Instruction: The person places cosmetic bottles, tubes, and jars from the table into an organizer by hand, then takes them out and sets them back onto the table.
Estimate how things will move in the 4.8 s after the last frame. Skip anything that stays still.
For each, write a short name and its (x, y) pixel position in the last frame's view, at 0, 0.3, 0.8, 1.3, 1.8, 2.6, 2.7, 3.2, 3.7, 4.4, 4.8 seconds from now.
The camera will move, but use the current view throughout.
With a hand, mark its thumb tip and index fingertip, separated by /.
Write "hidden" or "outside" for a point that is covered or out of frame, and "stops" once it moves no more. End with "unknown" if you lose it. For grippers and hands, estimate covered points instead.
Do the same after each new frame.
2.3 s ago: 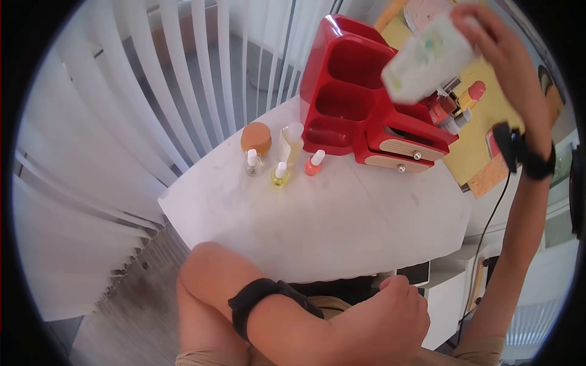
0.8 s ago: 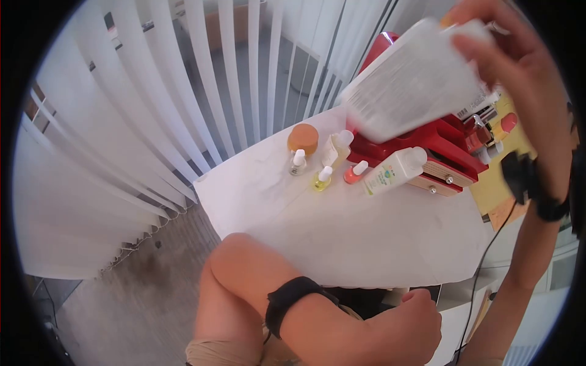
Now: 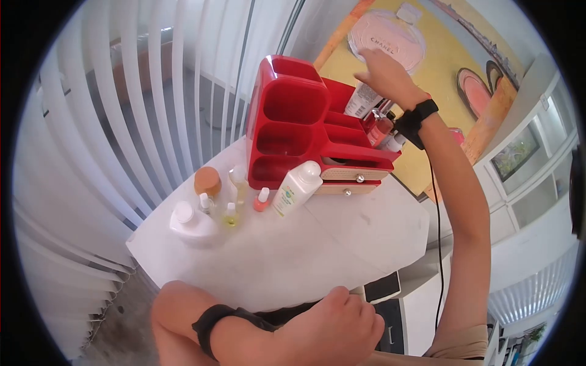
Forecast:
large white tube with gray print: (363, 99) (361, 92) (281, 181) (256, 239) stops
coral bottle with dusky pink cap: (379, 131) (379, 131) (380, 129) (381, 127) (381, 125) (276, 225) stops
amber bottle with black cap: hidden hidden hidden hidden hidden (418, 135) (418, 135) (389, 136) (317, 221) (304, 225) (304, 225)
shiny silver-topped dropper bottle: hidden hidden hidden hidden hidden (380, 117) (380, 117) (380, 117) (380, 117) (377, 117) (394, 113)
left hand: (347, 336)/(354, 323) (346, 326)/(353, 318) (345, 321)/(352, 311) (345, 324)/(352, 314) (341, 320)/(347, 314) (343, 314)/(357, 302) (342, 313)/(358, 301) (340, 313)/(361, 298) (344, 316)/(354, 304) (342, 313)/(357, 301) (343, 320)/(361, 305)
right hand: (354, 72)/(356, 57) (371, 66)/(374, 53) (294, 142)/(292, 123) (330, 136)/(328, 122) (391, 118)/(392, 107) (323, 211)/(319, 188) (364, 165)/(364, 143) (389, 129)/(392, 118) (325, 219)/(324, 207) (387, 102)/(392, 90) (405, 103)/(407, 95)

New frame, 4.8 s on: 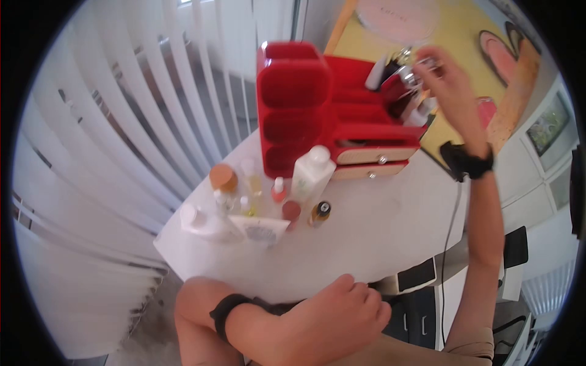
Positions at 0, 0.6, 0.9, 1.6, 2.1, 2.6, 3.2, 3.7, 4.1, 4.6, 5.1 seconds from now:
shiny silver-topped dropper bottle: (407, 81) (299, 245) (304, 245) stops
small white dropper bottle: (419, 113) (419, 113) (405, 130) (361, 179) (341, 192) stops
dark brown bottle with black cap: (399, 106) (399, 106) (399, 106) (399, 106) (399, 106) (401, 100) (399, 116) (398, 87) (340, 229) (329, 233) (329, 233)
left hand: (352, 318)/(372, 304) (353, 339)/(360, 335) (350, 334)/(365, 328) (353, 329)/(366, 320) (350, 325)/(369, 313) (349, 326)/(375, 314) (348, 325)/(377, 311) (352, 325)/(372, 314) (354, 324)/(366, 314) (353, 323)/(374, 312) (354, 322)/(371, 310)
right hand: (416, 67)/(418, 58) (308, 251)/(302, 235) (415, 103)/(419, 87) (366, 181)/(366, 158) (416, 93)/(420, 80) (402, 91)/(405, 84) (405, 117)/(405, 109) (401, 100)/(405, 100) (343, 237)/(341, 221) (420, 94)/(423, 90) (425, 113)/(426, 111)

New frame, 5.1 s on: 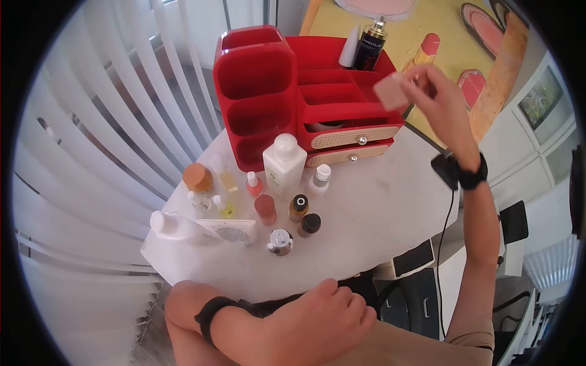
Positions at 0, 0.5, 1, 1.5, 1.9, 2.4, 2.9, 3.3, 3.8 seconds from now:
square pale pink bottle: (392, 91) (331, 216) stops
navy spray bottle with gold top: (370, 46) (370, 46) (369, 46) (390, 36) (356, 188) (361, 192) stops
slim white tube: (349, 48) (349, 48) (349, 48) (349, 48) (349, 48) (349, 47) (396, 56) (377, 159) (352, 165)
left hand: (338, 323)/(356, 310) (338, 323)/(353, 312) (335, 328)/(356, 317) (337, 334)/(354, 323) (338, 328)/(348, 325) (330, 326)/(352, 317) (330, 328)/(352, 315) (332, 329)/(358, 313) (334, 323)/(349, 317)
right hand: (404, 86)/(406, 83) (350, 168)/(350, 155) (366, 30)/(379, 13) (400, 24)/(411, 3) (362, 193)/(367, 161) (350, 34)/(355, 20) (408, 51)/(417, 44) (383, 167)/(387, 154) (390, 134)/(375, 118)

